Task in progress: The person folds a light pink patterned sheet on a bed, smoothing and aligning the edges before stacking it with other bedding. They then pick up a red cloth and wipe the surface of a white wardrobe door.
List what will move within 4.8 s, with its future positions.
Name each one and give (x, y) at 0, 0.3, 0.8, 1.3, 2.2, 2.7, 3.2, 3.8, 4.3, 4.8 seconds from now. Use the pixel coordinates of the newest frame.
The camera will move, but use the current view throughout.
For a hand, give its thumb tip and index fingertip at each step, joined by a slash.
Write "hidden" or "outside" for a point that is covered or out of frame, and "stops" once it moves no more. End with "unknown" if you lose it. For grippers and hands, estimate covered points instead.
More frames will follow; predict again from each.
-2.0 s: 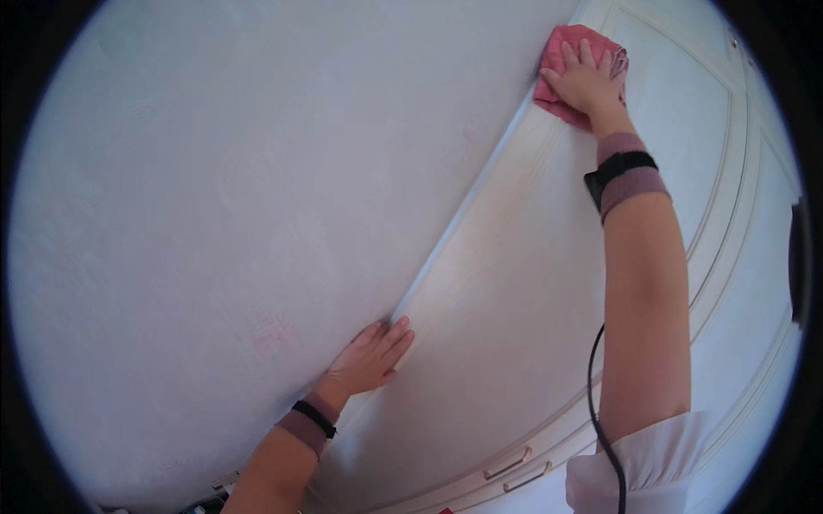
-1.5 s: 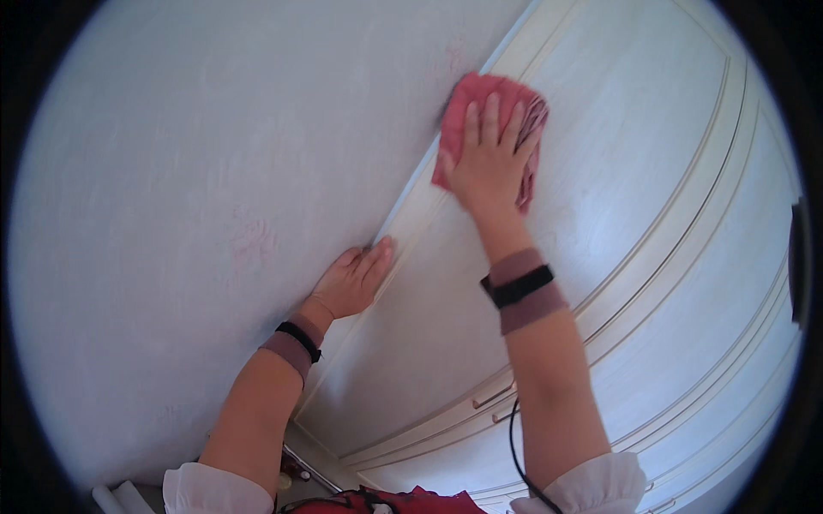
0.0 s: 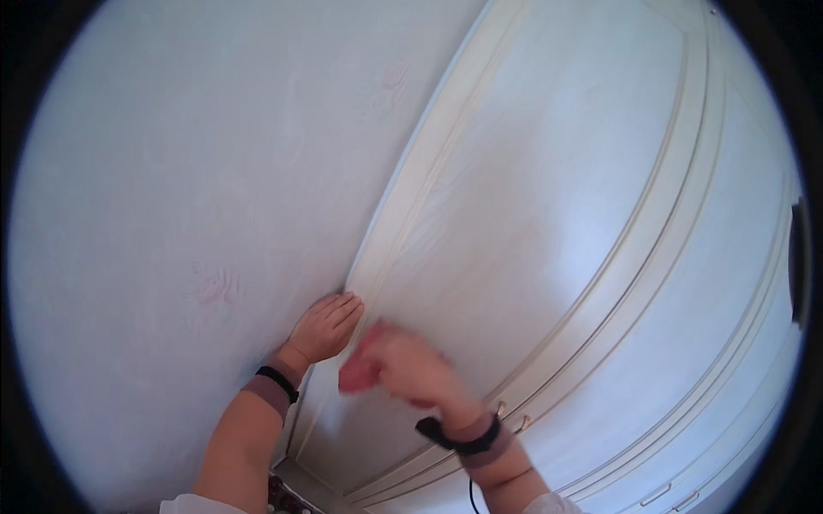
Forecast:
red cleaning cloth: (379, 360) (531, 15) (523, 9) (512, 45) (373, 307) (337, 390) (352, 450) (509, 200) (364, 400) (385, 434)
left hand: (349, 327)/(361, 310) (349, 321)/(359, 307) (350, 323)/(361, 308) (358, 320)/(369, 306) (356, 304)/(348, 272) (354, 307)/(349, 269) (341, 309)/(346, 270) (338, 305)/(348, 268) stops
right hand: (387, 365)/(369, 356) (518, 39)/(523, 12) (495, 4)/outside (477, 55)/(500, 20) (345, 336)/(347, 311) (330, 408)/(318, 386) (359, 441)/(343, 435) (466, 231)/(471, 187) (358, 420)/(348, 400) (384, 451)/(371, 440)

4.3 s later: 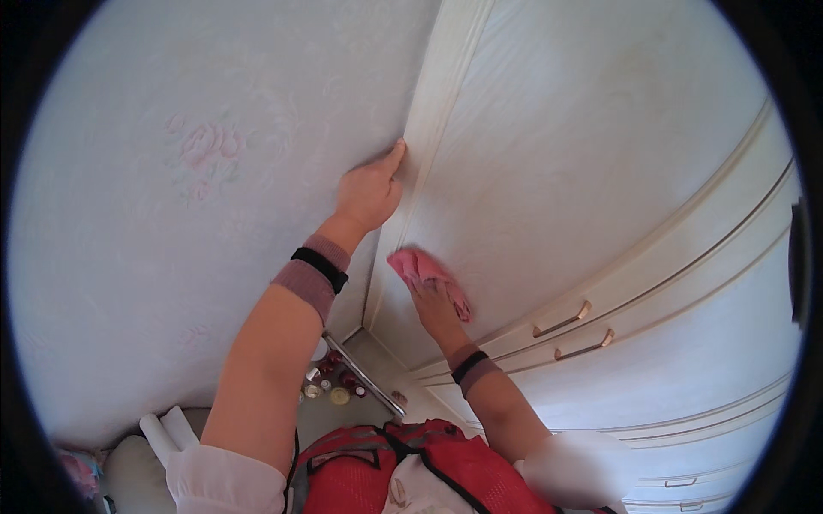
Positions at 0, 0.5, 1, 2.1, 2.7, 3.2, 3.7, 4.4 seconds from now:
red cleaning cloth: (430, 279) (446, 318) (554, 200) (599, 237) (471, 332) (465, 381) hidden hidden
left hand: (389, 180)/(399, 141) (391, 180)/(402, 142) (392, 180)/(402, 141) (385, 181)/(395, 139) (380, 181)/(392, 140) (385, 181)/(388, 140) (574, 141)/(579, 82) (579, 143)/(579, 81)
right hand: (421, 300)/(414, 279) (442, 336)/(431, 323) (524, 241)/(520, 205) (561, 277)/(565, 242) (457, 353)/(454, 335) (485, 389)/(463, 366) unknown

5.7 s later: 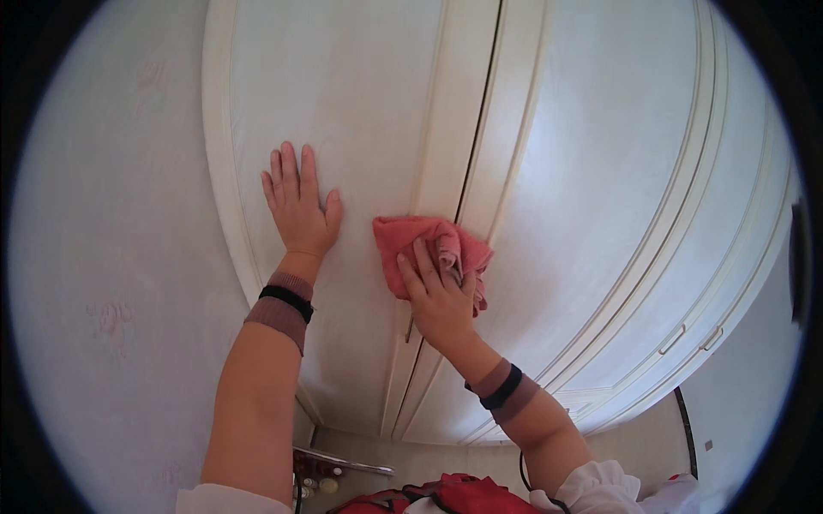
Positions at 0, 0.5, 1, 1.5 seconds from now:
red cleaning cloth: (430, 257) (415, 310) outside hidden
right hand: (416, 289)/(406, 255) (427, 327)/(411, 304) outside unknown

